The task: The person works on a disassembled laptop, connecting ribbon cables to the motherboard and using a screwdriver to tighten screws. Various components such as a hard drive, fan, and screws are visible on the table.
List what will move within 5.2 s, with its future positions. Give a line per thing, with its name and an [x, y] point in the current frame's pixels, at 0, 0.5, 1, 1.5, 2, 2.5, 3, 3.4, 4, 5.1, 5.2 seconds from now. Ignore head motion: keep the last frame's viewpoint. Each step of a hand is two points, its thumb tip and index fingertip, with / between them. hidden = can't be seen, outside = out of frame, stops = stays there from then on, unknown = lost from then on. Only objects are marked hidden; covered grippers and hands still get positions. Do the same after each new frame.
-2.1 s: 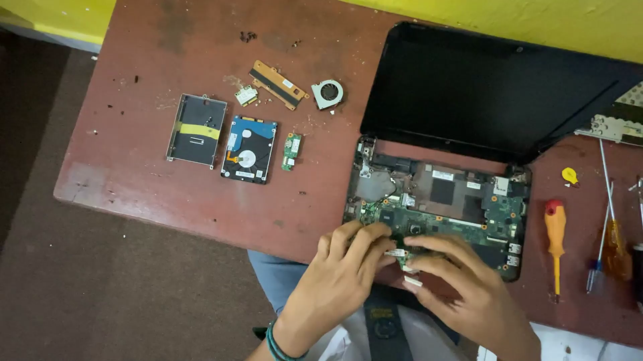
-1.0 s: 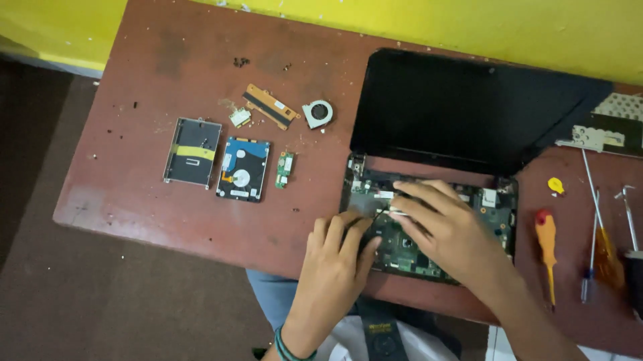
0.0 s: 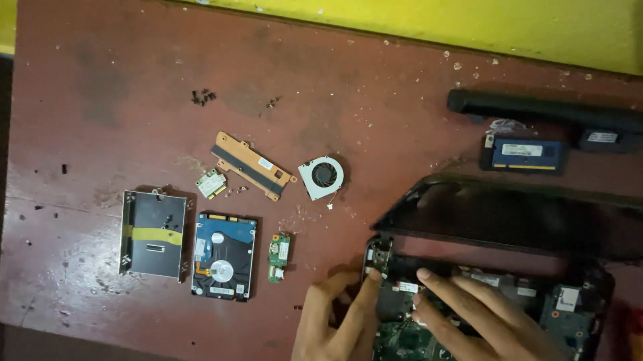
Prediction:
left hand: [364, 293]/[378, 274] [384, 282]/[377, 271] [379, 286]/[378, 270] [374, 290]/[393, 274] [408, 332]/[401, 307] outside [418, 321]/[413, 306] [405, 329]/[418, 320] [405, 332]/[426, 320] stops
right hand: [433, 339]/[415, 305] [411, 354]/[420, 306] [417, 320]/[417, 294] [438, 337]/[441, 295] [442, 335]/[445, 308] [444, 338]/[443, 306] [449, 333]/[447, 313] [455, 347]/[443, 320] [459, 334]/[440, 316] [449, 338]/[436, 322] [448, 336]/[436, 322]

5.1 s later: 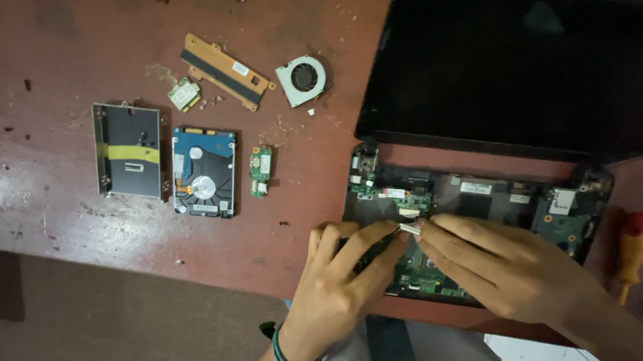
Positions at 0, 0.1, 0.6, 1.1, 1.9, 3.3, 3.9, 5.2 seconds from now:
right hand: [433, 254]/[420, 239] [432, 252]/[420, 239] [438, 250]/[421, 235] [440, 245]/[420, 236] [425, 271]/[415, 236] [430, 250]/[419, 236] stops

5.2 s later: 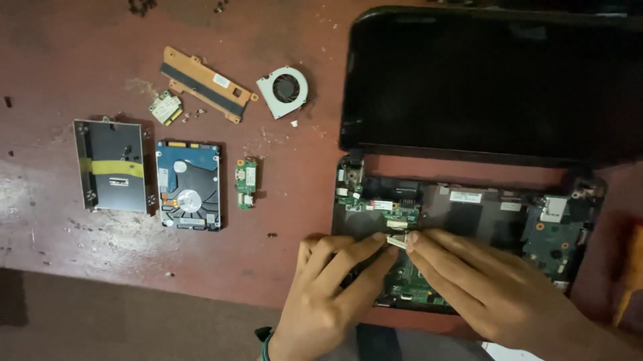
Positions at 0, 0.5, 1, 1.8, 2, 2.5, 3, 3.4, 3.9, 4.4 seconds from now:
left hand: [382, 264]/[395, 252] [381, 268]/[394, 254] [383, 266]/[395, 257] [381, 263]/[400, 254] [384, 270]/[400, 254] [384, 270]/[403, 254] [379, 271]/[406, 255] [393, 274]/[388, 252] [371, 252]/[376, 236] [360, 251]/[387, 248]
right hand: [425, 266]/[411, 246] [427, 267]/[410, 248] [422, 262]/[414, 250] [418, 269]/[410, 250] [419, 268]/[410, 250] [431, 282]/[414, 250] [438, 252]/[421, 233] [421, 268]/[419, 242] [412, 255]/[409, 243] [407, 242]/[406, 237]

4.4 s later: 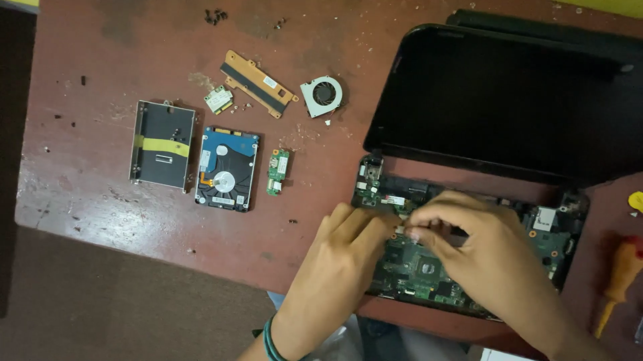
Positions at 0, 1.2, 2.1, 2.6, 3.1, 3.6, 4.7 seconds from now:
left hand: [370, 234]/[394, 232] [360, 237]/[393, 226] [391, 234]/[393, 229] [384, 237]/[391, 230] [390, 232]/[385, 227] [391, 230]/[383, 228] [393, 236]/[391, 231]
right hand: [411, 232]/[410, 228] [416, 245]/[412, 230] [415, 244]/[416, 236] [414, 249]/[412, 238] [413, 249]/[409, 233] [413, 249]/[404, 229] [416, 246]/[419, 239]

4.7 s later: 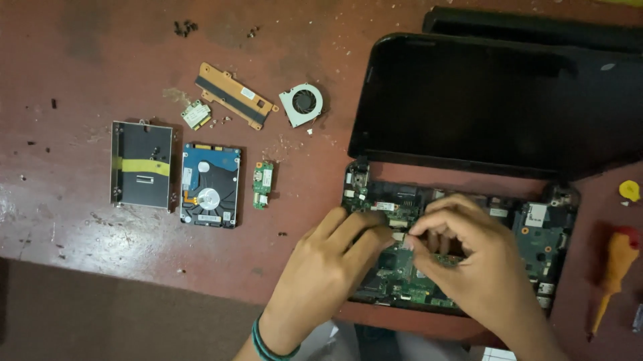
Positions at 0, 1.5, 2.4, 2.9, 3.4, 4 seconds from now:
left hand: [386, 241]/[384, 236] [384, 242]/[392, 232] [365, 237]/[387, 225] [369, 241]/[384, 231] [363, 247]/[387, 234] [380, 245]/[380, 231]

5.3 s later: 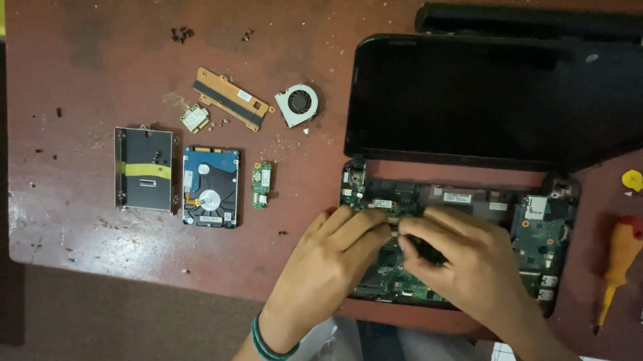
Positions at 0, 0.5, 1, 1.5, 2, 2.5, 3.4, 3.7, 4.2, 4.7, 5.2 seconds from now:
small cable with white connector: [394, 232] [395, 235] [396, 227] [398, 219] [388, 222] [396, 217] stops
orange screwdriver with red cap: [616, 273] [616, 273] [616, 273] [616, 273] [615, 263] [586, 255] [559, 240] [534, 230] [599, 291] [580, 290] [584, 303]
tiny black screw: [282, 233] [282, 233] [282, 233] [282, 233] hidden hidden hidden [429, 302] [461, 266] stops
left hand: [375, 240]/[388, 231] [377, 243]/[389, 232] [384, 245]/[372, 247] [378, 256]/[376, 243] [381, 259]/[382, 241] [355, 289]/[365, 274] [266, 264]/[266, 256] [418, 318]/[408, 323] [450, 268]/[437, 241] [454, 264]/[433, 241] [458, 262]/[438, 244]
right hand: [405, 237]/[405, 232] [405, 236]/[404, 233] [424, 232]/[424, 225] [438, 244]/[411, 224] [602, 266]/[642, 254] [575, 195]/[565, 209] [561, 245]/[554, 220] [537, 231]/[537, 209] [595, 294]/[604, 270] [578, 290]/[598, 270] [574, 301]/[610, 289]

